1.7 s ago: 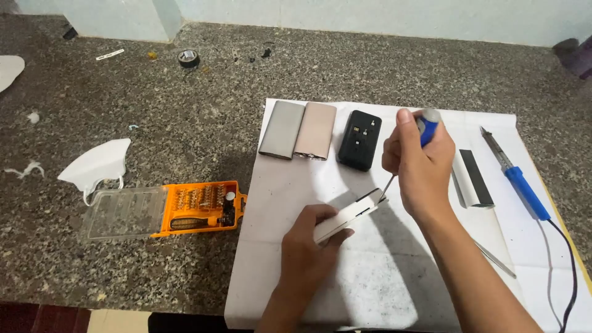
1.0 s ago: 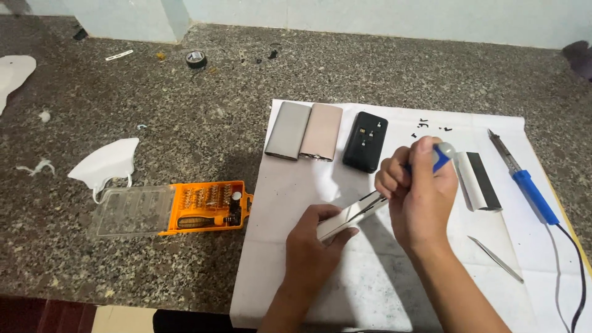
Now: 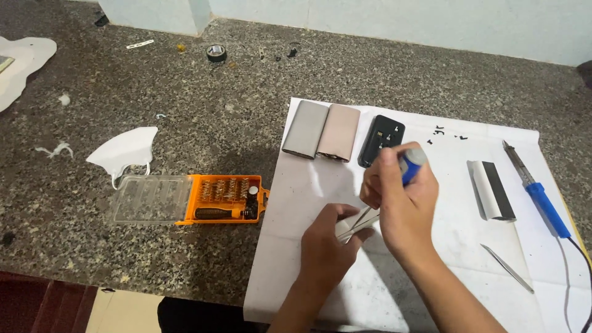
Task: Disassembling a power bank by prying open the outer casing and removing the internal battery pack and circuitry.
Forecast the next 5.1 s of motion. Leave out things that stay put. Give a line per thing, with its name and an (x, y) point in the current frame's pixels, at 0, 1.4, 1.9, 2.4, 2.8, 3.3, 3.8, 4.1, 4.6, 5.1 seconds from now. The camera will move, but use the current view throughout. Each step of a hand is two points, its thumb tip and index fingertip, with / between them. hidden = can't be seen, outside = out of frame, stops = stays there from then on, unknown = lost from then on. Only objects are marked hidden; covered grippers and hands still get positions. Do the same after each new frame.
blue-handled screwdriver: (388, 189) (366, 173) (480, 194) (485, 261) (479, 266) (463, 239) (461, 242) (462, 238) (440, 237) (437, 236)
white power bank body with blue cells: (363, 220) (368, 226) (372, 215) (363, 220) (367, 217) (367, 217) (364, 216) (362, 213) (359, 196) (359, 195)
white power bank cover: (365, 224) (370, 231) (375, 219) (365, 220) (367, 216) (367, 216) (365, 215) (362, 212) (359, 194) (360, 193)
left hand: (369, 233)/(354, 213) (361, 237)/(355, 214) (372, 231)/(357, 212) (360, 215)/(344, 204) (377, 237)/(359, 206) (376, 236)/(353, 203) (376, 236)/(348, 202) (379, 231)/(347, 200) (375, 211)/(345, 174) (366, 213)/(345, 172)
right hand: (388, 148)/(387, 170) (347, 128)/(371, 154) (523, 161)/(496, 192) (520, 235)/(507, 246) (543, 254)/(494, 248) (491, 237)/(486, 244) (485, 237)/(481, 247) (477, 236)/(490, 257) (436, 242)/(445, 221) (433, 243)/(438, 233)

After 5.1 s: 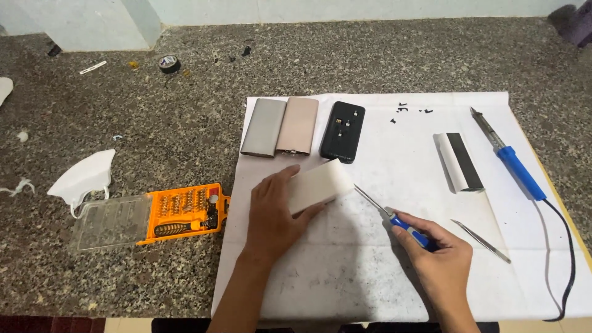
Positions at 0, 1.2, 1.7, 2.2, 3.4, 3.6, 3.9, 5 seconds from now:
blue-handled screwdriver: (398, 220) (394, 228) (392, 228) (390, 232) (389, 232) (388, 235) stops
white power bank body with blue cells: (314, 190) (308, 206) stops
white power bank cover: (314, 187) (308, 204) stops
left hand: (323, 206)/(297, 169) (336, 239)/(315, 182) stops
right hand: (393, 228)/(399, 217) (390, 234)/(392, 222) (391, 234)/(392, 224) (388, 239)/(390, 228) (388, 239)/(389, 228) (387, 244)/(386, 231) stops

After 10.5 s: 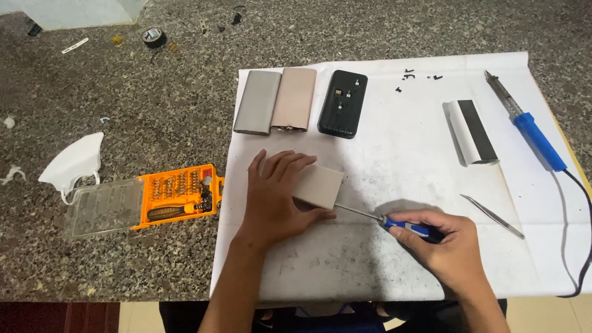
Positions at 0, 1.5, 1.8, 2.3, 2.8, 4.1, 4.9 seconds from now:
blue-handled screwdriver: (388, 222) (388, 221) (387, 222) (388, 220) (391, 216) (398, 204) (401, 206)
white power bank body with blue cells: (307, 185) (307, 185) (307, 186) (307, 185) (303, 182) (313, 175) (326, 175)
white power bank cover: (307, 183) (307, 183) (307, 184) (307, 183) (303, 179) (313, 173) (326, 174)
left hand: (336, 216)/(312, 159) (337, 217)/(312, 158) (337, 217)/(312, 158) (337, 217)/(312, 158) (321, 207)/(285, 149) (324, 193)/(292, 159) (324, 212)/(309, 166)
right hand: (391, 230)/(391, 218) (390, 230)/(390, 228) (390, 230)/(390, 230) (390, 229)/(390, 227) (393, 224)/(393, 221) (402, 215)/(400, 211) (403, 214)/(400, 200)

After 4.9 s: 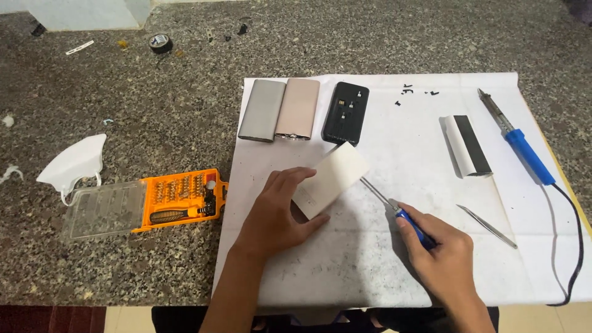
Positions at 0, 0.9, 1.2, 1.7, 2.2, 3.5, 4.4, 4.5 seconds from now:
blue-handled screwdriver: (401, 214) (401, 214) (397, 217) (396, 218) (397, 217) (381, 238) stops
left hand: (327, 218)/(314, 173) (326, 216)/(312, 172) (325, 217)/(313, 173) (327, 216)/(314, 173) (327, 212)/(313, 172) (335, 228)/(317, 174) stops
right hand: (403, 222)/(400, 208) (403, 223)/(402, 209) (400, 225)/(397, 208) (398, 227)/(394, 210) (400, 227)/(395, 209) (384, 249)/(383, 232) stops

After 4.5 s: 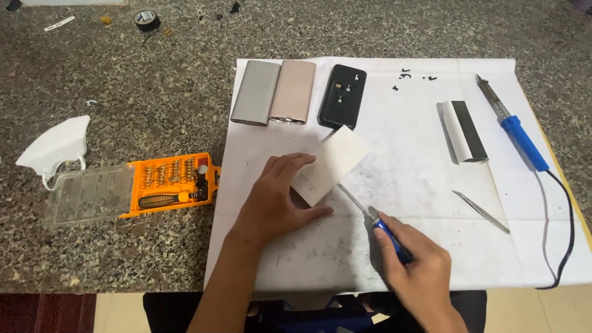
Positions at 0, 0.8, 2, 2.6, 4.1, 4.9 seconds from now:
blue-handled screwdriver: (376, 222) (362, 235) (353, 224) (364, 240) (415, 201) (412, 201)
white power bank body with blue cells: (329, 167) (328, 167) (340, 180) (339, 175) (337, 173) (350, 189)
white power bank cover: (329, 166) (329, 165) (336, 156) (340, 170) (278, 146) (274, 152)
left hand: (330, 211)/(314, 158) (327, 209)/(308, 156) (329, 213)/(311, 154) (326, 206)/(320, 166) (259, 153)/(251, 139) (357, 243)/(347, 194)
right hand: (380, 233)/(379, 217) (366, 247)/(364, 225) (350, 236)/(352, 217) (369, 249)/(366, 232) (417, 210)/(419, 199) (413, 213)/(414, 200)

